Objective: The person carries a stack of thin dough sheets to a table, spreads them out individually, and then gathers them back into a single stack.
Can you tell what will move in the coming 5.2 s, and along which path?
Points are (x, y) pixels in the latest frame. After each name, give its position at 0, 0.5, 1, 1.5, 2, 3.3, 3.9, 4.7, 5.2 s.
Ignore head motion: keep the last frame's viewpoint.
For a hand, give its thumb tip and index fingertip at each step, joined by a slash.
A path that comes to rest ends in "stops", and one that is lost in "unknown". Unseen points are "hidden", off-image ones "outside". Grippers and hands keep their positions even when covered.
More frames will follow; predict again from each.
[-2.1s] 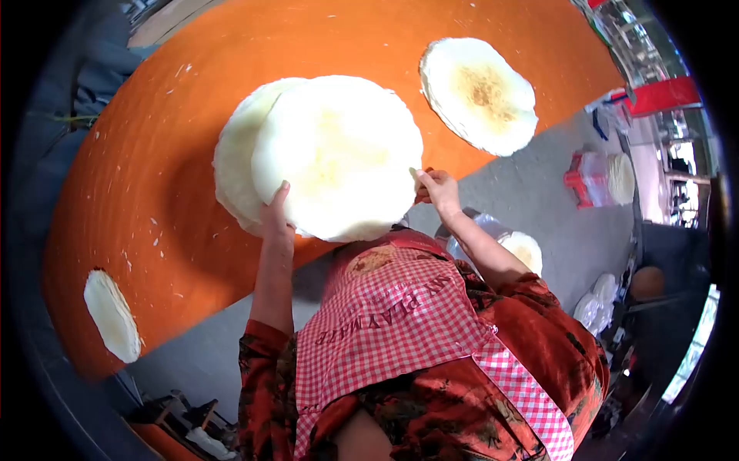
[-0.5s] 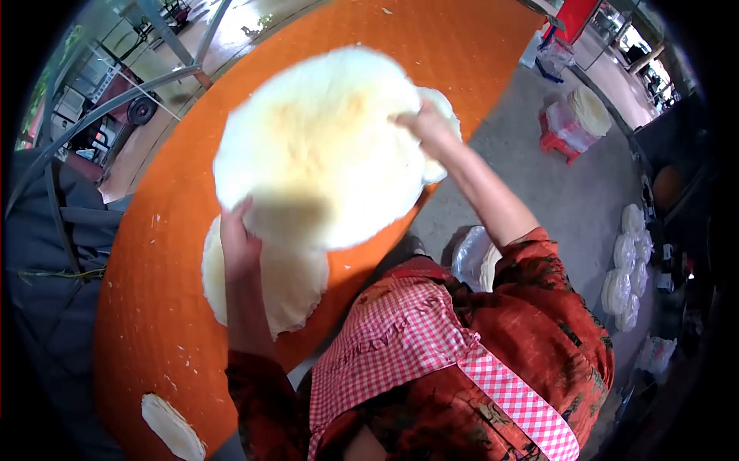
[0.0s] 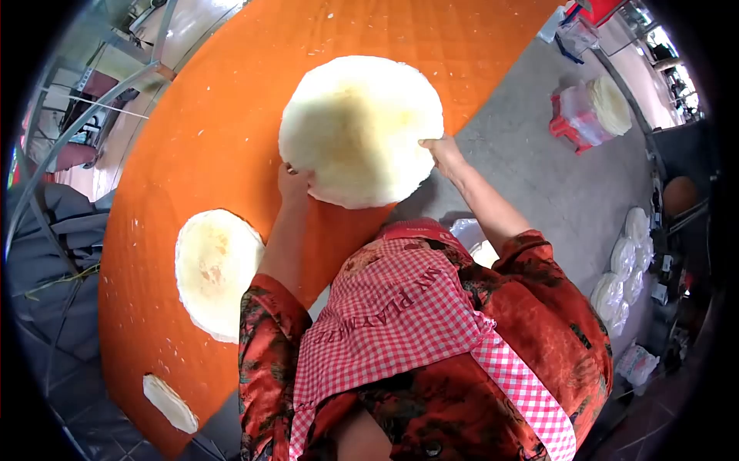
thin round dough sheets: (361, 131) (358, 127) (338, 142) stops
left hand: (309, 170)/(297, 161) (310, 163)/(284, 152) (360, 203)/(358, 183) (224, 337)/(219, 340) (215, 330)/(214, 326) (227, 334)/(220, 330) (202, 322)/(208, 318) (215, 341)/(213, 327) (215, 335)/(215, 326)
right hand: (419, 142)/(416, 131) (431, 119)/(439, 112) (403, 134)/(401, 109) (250, 286)/(243, 278) (219, 330)/(210, 319) (189, 260)/(188, 255) (220, 317)/(210, 309) (225, 329)/(221, 321) (222, 331)/(217, 322)

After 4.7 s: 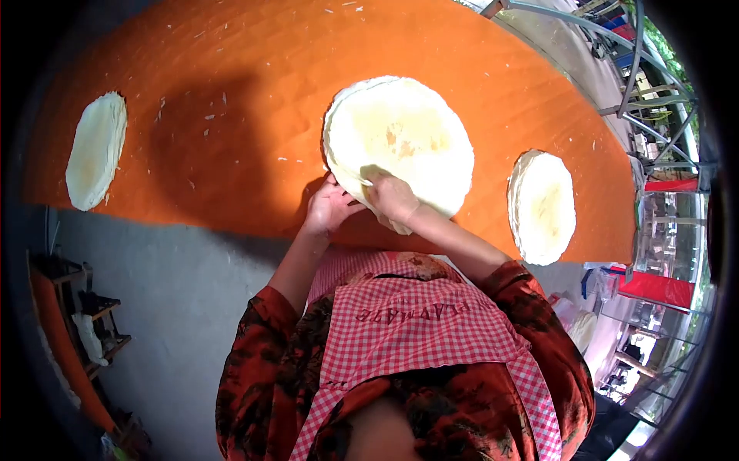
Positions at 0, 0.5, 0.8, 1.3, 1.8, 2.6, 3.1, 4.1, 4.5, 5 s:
stack of browned dough sheets: (398, 152) (403, 151) (405, 149) (400, 146) (398, 140) (397, 136) (394, 143) (399, 137) (397, 139) (391, 145)
left hand: (338, 179)/(349, 167) (355, 177)/(350, 168) (361, 184)/(351, 173) (336, 165)/(348, 164) (327, 144)/(345, 147) (353, 159)/(347, 152) (335, 148)/(345, 150) (332, 148)/(348, 149) (342, 156)/(346, 150) (347, 157)/(344, 156)
right hand: (371, 187)/(369, 175) (376, 187)/(375, 173) (378, 189)/(372, 167) (508, 64)/(503, 61) (371, 163)/(370, 154) (352, 168)/(366, 154) (510, 75)/(508, 74) (368, 162)/(365, 144) (364, 162)/(363, 145) (426, 114)/(430, 113)

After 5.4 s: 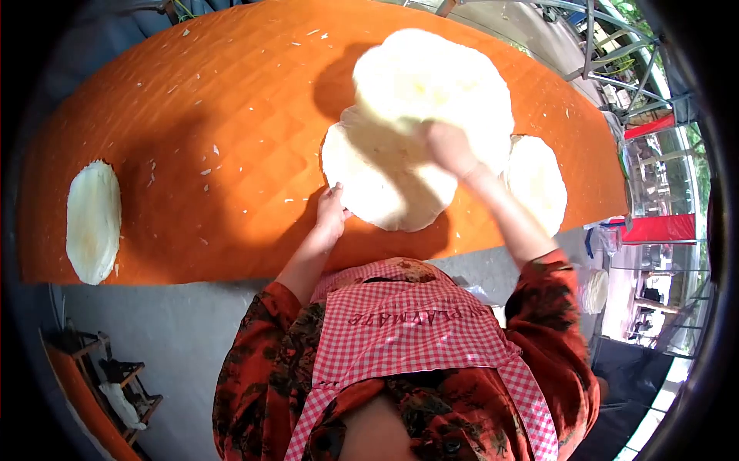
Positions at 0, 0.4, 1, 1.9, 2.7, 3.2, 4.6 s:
stack of browned dough sheets: (389, 164) (399, 159) (399, 161) (409, 149) (391, 177) (411, 178) (553, 196)
left hand: (339, 182)/(344, 184) (356, 187)/(349, 183) (360, 193)/(347, 184) (337, 147)/(336, 143) (327, 185)/(320, 177) (339, 201)/(340, 195) (521, 181)/(516, 171)
right hand: (427, 144)/(423, 135) (400, 202)/(399, 175) (437, 121)/(449, 111) (420, 191)/(413, 172) (443, 179)/(438, 180) (454, 195)/(448, 187) (556, 225)/(551, 222)

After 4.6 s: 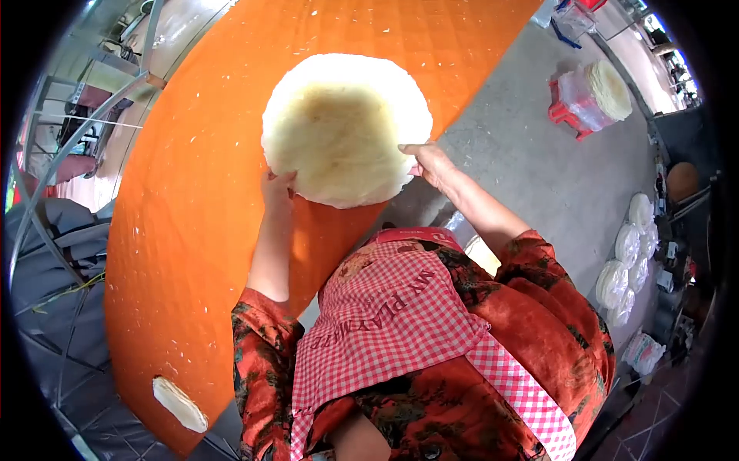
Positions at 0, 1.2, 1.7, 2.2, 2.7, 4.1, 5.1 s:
stack of browned dough sheets: (346, 130) (338, 128) (307, 154) stops
left hand: (293, 170)/(282, 164) (304, 252)/(292, 240) (280, 420)/(278, 420) (283, 446)/(283, 445) (234, 440)/(234, 439) (190, 433)/(191, 428) (191, 432)/(191, 423)
right hand: (401, 146)/(399, 143) (346, 99)/(343, 76) (215, 370)/(219, 369) (176, 397)/(179, 393) (177, 392)/(180, 385) (174, 399)/(172, 389) (174, 394)/(175, 389)

